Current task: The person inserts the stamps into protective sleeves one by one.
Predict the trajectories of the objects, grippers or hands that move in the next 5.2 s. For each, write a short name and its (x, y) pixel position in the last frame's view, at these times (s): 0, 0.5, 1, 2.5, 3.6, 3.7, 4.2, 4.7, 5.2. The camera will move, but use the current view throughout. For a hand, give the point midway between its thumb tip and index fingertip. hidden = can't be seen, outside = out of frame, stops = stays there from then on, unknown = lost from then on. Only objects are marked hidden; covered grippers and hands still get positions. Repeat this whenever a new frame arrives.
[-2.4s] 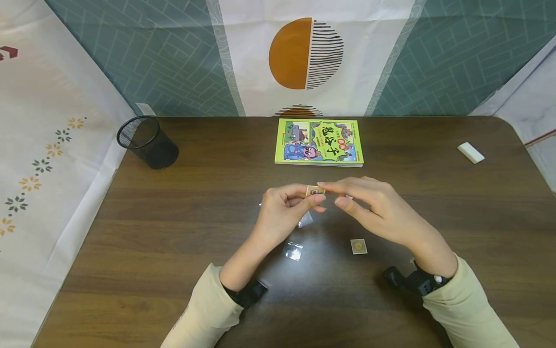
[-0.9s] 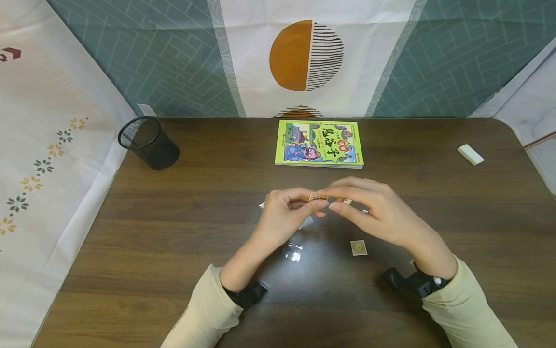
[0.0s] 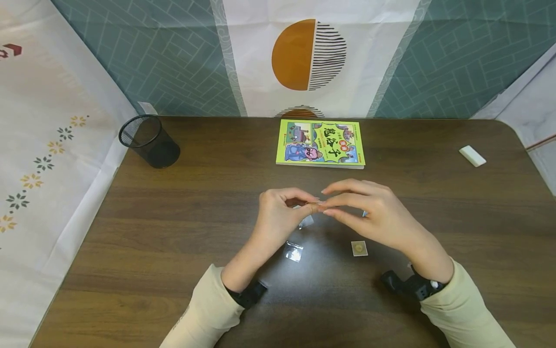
cream stamp in clear sleeve: (318, 204) (321, 205) (319, 201) (264, 222) (262, 221) (262, 221) (262, 221) hidden hidden
yellow stamp: (360, 248) (360, 248) (360, 248) (360, 248) (358, 248) (358, 248) (359, 251) (370, 238) (358, 204)
clear plastic sleeve: (294, 251) (294, 251) (294, 251) (294, 251) (296, 252) (296, 252) (296, 255) (296, 217) (328, 204)
left hand: (318, 205) (327, 212) (319, 208) (257, 220) (296, 253) (295, 254) (290, 258) (299, 219) (330, 210)
right hand: (323, 214) (324, 205) (322, 205) (333, 204) (359, 251) (360, 251) (361, 251) (365, 238) (357, 200)

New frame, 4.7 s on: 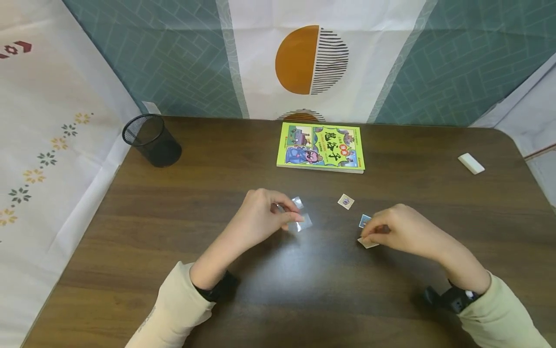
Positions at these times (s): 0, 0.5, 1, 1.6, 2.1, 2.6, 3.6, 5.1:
yellow stamp: (367, 242) (356, 208) (353, 189) (355, 186) (345, 187) stops
clear plastic sleeve: (295, 218) (327, 207) (324, 198) (328, 191) (330, 199) (331, 202) stops
left hand: (298, 221) (329, 213) (327, 202) (329, 195) (332, 203) stops
right hand: (363, 241) (355, 204) (357, 185) (361, 184) (350, 187) stops

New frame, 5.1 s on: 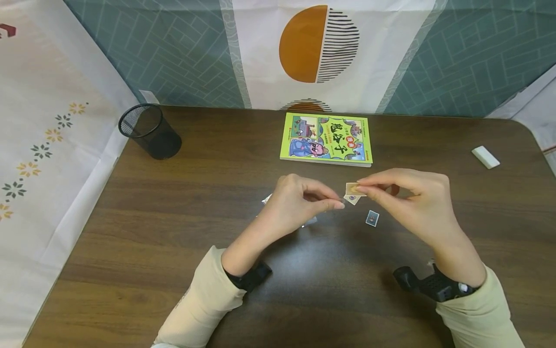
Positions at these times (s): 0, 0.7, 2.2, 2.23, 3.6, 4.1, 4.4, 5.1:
yellow stamp: (355, 189) (349, 197) (355, 206) stops
left hand: (340, 205) (341, 209) (344, 216) stops
right hand: (357, 189) (354, 198) (356, 207) stops

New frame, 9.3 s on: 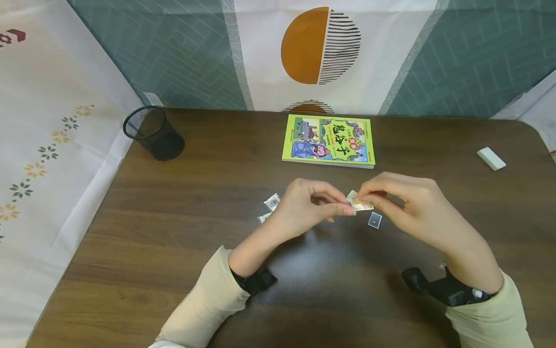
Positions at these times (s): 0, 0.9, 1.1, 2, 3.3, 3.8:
yellow stamp: (361, 203) (361, 206) (362, 207) (361, 208) (329, 191) (328, 193)
clear plastic sleeve: (353, 205) (353, 208) (353, 209) (353, 210) (334, 201) (331, 204)
left hand: (348, 210) (348, 212) (348, 212) (348, 213) (332, 200) (333, 200)
right hand: (358, 202) (359, 206) (359, 207) (357, 209) (339, 203) (331, 205)

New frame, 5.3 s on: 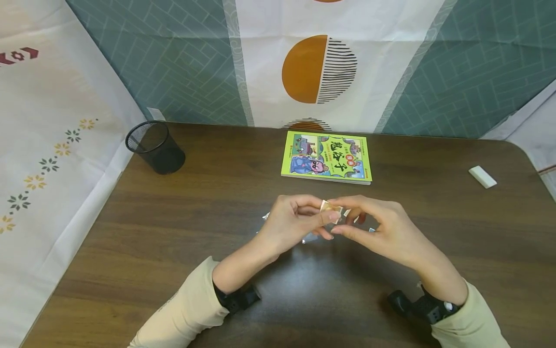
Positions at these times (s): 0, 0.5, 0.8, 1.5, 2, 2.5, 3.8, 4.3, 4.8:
yellow stamp: (331, 211) (331, 213) (331, 211) (332, 213) (333, 217) (336, 215) (300, 251) (290, 255) (278, 248)
clear plastic sleeve: (333, 218) (333, 218) (332, 213) (332, 214) (333, 217) (336, 215) (300, 251) (290, 255) (278, 248)
left hand: (336, 217) (337, 217) (336, 214) (333, 216) (333, 220) (338, 222) (291, 250) (280, 250) (266, 243)
right hand: (330, 219) (332, 222) (334, 217) (335, 222) (335, 225) (339, 221) (301, 245) (343, 230) (372, 233)

